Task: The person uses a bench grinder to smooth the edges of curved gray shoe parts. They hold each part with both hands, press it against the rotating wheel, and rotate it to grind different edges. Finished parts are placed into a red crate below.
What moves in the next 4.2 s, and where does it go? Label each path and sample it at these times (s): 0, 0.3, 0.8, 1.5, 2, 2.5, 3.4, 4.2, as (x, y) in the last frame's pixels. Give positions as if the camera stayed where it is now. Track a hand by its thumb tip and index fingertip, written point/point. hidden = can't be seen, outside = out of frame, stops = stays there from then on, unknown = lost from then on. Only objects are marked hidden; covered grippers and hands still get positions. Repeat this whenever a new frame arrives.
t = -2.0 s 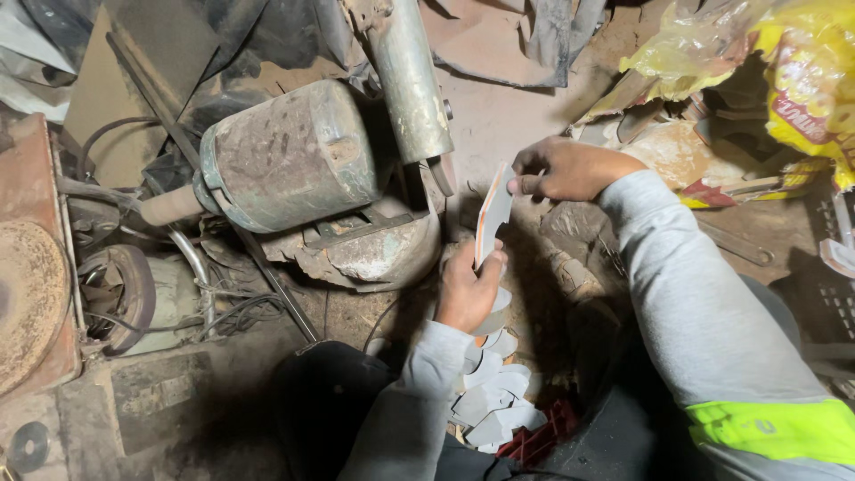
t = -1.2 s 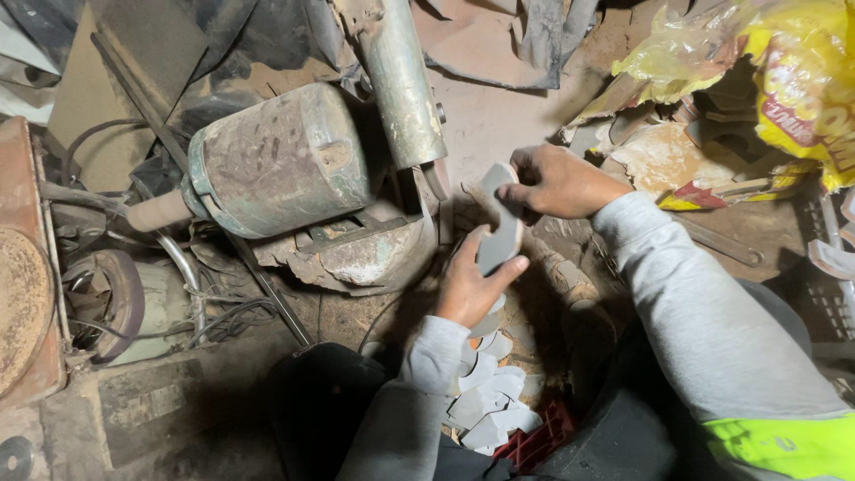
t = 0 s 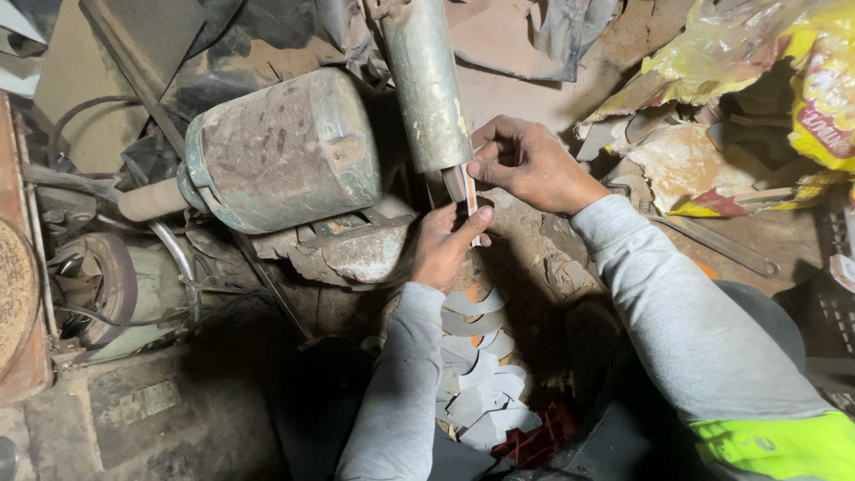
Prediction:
stack of curved gray shoe parts with orange layer: (470, 194) (470, 176) (463, 176) (464, 196) (550, 372) (592, 347) (644, 395) (606, 351)
left hand: (489, 209)/(492, 208) (485, 219)/(472, 202) (479, 194)/(481, 190) (481, 217)/(481, 203) (590, 431)/(564, 373) (619, 396)/(602, 370) (692, 474)/(662, 403) (633, 406)/(601, 321)
right hand: (472, 170)/(473, 153) (482, 182)/(484, 163) (462, 149)/(463, 135) (464, 173)/(467, 158) (570, 391)/(573, 366) (614, 356)/(607, 329) (672, 413)/(669, 376) (632, 356)/(629, 326)

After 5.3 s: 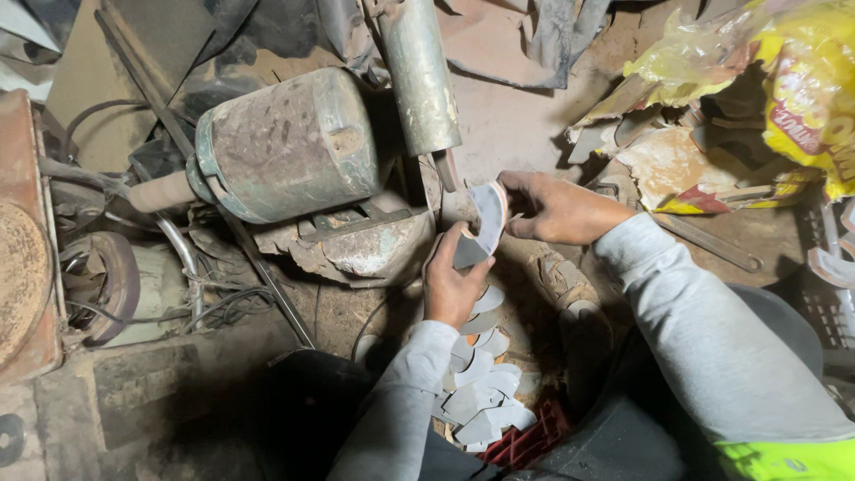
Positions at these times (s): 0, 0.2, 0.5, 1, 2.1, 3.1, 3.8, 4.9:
stack of curved gray shoe parts with orange layer: (488, 223) (478, 209) (466, 206) (497, 228) (472, 175) (468, 171) (480, 179) (474, 176)
left hand: (489, 263)/(464, 226) (500, 255)/(482, 221) (493, 242)/(489, 222) (476, 263)/(465, 227) (482, 230)/(480, 196) (475, 231)/(472, 194) (482, 239)/(466, 193) (477, 235)/(474, 197)
right hand: (505, 228)/(493, 189) (491, 215)/(492, 194) (472, 199)/(470, 181) (521, 253)/(507, 225) (480, 186)/(477, 172) (474, 185)/(471, 170) (482, 199)/(480, 176) (469, 191)/(468, 160)

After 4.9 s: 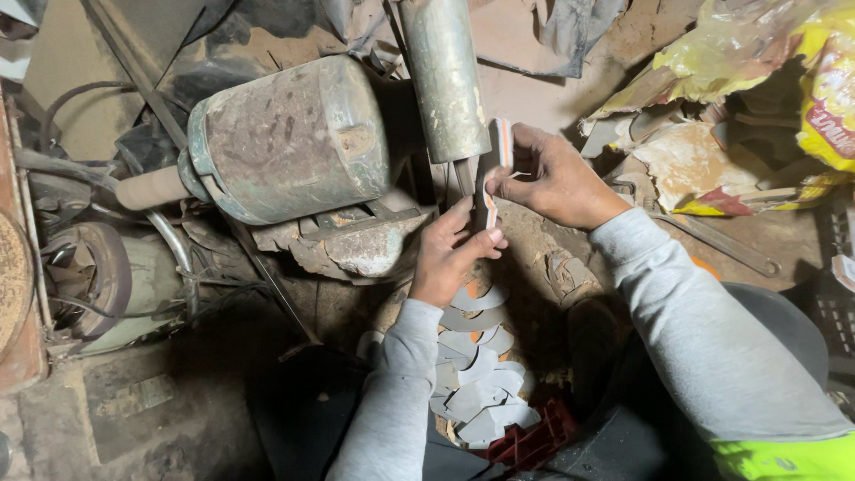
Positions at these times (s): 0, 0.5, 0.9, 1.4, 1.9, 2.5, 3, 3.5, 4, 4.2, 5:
stack of curved gray shoe parts with orange layer: (493, 171) (480, 200) (492, 220) (484, 202) (496, 236) (483, 212) (487, 231) (484, 212) (495, 225) (502, 245) (499, 284)
left hand: (495, 234)/(491, 193) (490, 245)/(496, 223) (500, 271)/(481, 228) (495, 234)/(494, 201) (512, 285)/(496, 244) (497, 247)/(503, 231) (499, 277)/(470, 237) (499, 253)/(501, 229) (471, 276)/(446, 240) (465, 276)/(452, 244) (466, 298)/(462, 281)
right hand: (489, 187)/(488, 154) (485, 200)/(487, 190) (502, 229)/(494, 211) (486, 183)/(487, 167) (502, 243)/(498, 218) (481, 199)/(480, 182) (494, 243)/(486, 214) (488, 195)/(485, 183) (534, 247)/(525, 224) (543, 258)/(546, 249) (536, 312)/(524, 285)

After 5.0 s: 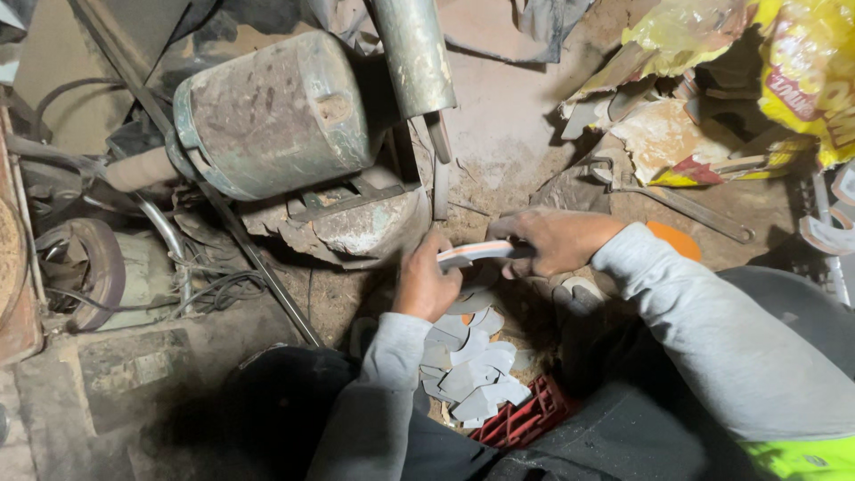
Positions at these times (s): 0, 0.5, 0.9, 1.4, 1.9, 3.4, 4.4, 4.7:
stack of curved gray shoe parts with orange layer: (481, 251) (495, 312) hidden hidden hidden hidden hidden hidden
stack of curved gray shoe parts with orange layer: (474, 275) (474, 275) (467, 280) (472, 273) hidden (479, 174) (488, 184) (475, 171)
left hand: (451, 268)/(447, 251) (447, 284)/(435, 251) (446, 288)/(438, 258) (470, 286)/(462, 265) (469, 281)/(460, 261) (487, 208)/(503, 203) (495, 226)/(507, 224) (480, 204)/(499, 203)
right hand: (516, 275)/(504, 250) (532, 302)/(530, 291) (498, 335)/(492, 325) (445, 328)/(431, 306) (448, 304)/(453, 288) (462, 129)/(469, 136) (476, 145)/(485, 146) (458, 123)/(473, 130)

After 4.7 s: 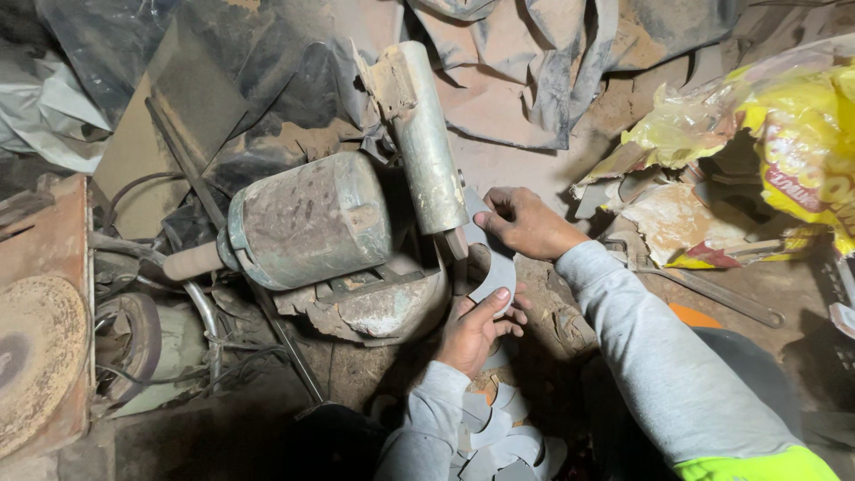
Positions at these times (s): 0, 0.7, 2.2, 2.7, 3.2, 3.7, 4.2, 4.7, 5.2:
stack of curved gray shoe parts with orange layer: (496, 257) (525, 257) (506, 264) (505, 265) (530, 270) (504, 258) (497, 256) (494, 255) (499, 283)
left hand: (501, 291)/(520, 288) (555, 298)/(564, 301) (510, 291)/(529, 290) (505, 285)/(523, 283) (531, 313)/(526, 303) (529, 295)/(516, 280) (506, 265)/(518, 255) (504, 265)/(516, 260) (516, 309)/(517, 295)
right hand: (478, 216)/(492, 220) (499, 232)/(499, 237) (484, 219)/(490, 214) (475, 208)/(481, 195) (541, 250)/(529, 223) (505, 239)/(514, 238) (478, 215)/(496, 217) (476, 214)/(491, 214) (498, 260)/(497, 233)

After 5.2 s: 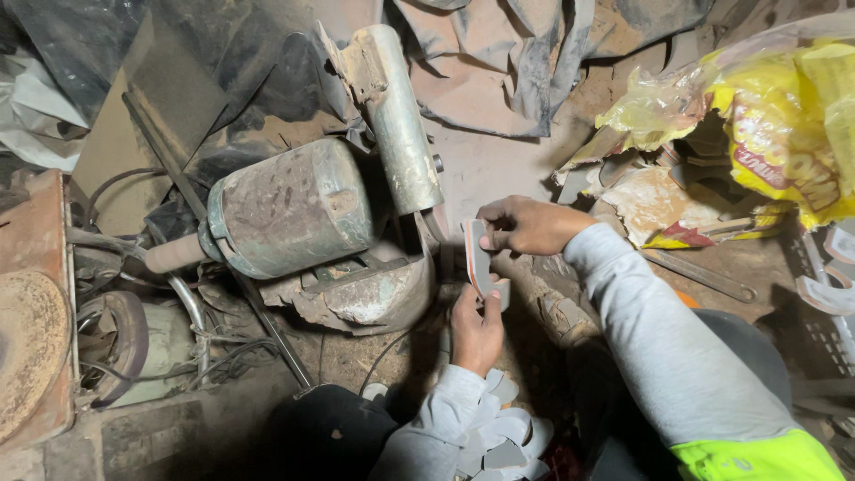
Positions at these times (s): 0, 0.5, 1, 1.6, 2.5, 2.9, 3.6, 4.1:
stack of curved gray shoe parts with orange layer: (480, 265) (488, 257) (474, 234) (483, 255) (502, 264) (486, 255) (487, 232) (495, 258)
left hand: (497, 289)/(498, 276) (504, 282)/(506, 277) (485, 245)/(495, 235) (490, 283)/(481, 291) (491, 276)/(469, 250) (514, 277)/(480, 264) (533, 261)/(541, 258) (526, 284)/(520, 290)
right hand: (478, 241)/(477, 215) (483, 223)/(495, 232) (456, 196)/(465, 192) (501, 216)/(498, 187) (498, 243)/(509, 233) (499, 257)/(502, 235) (453, 205)/(456, 198) (478, 234)/(469, 231)

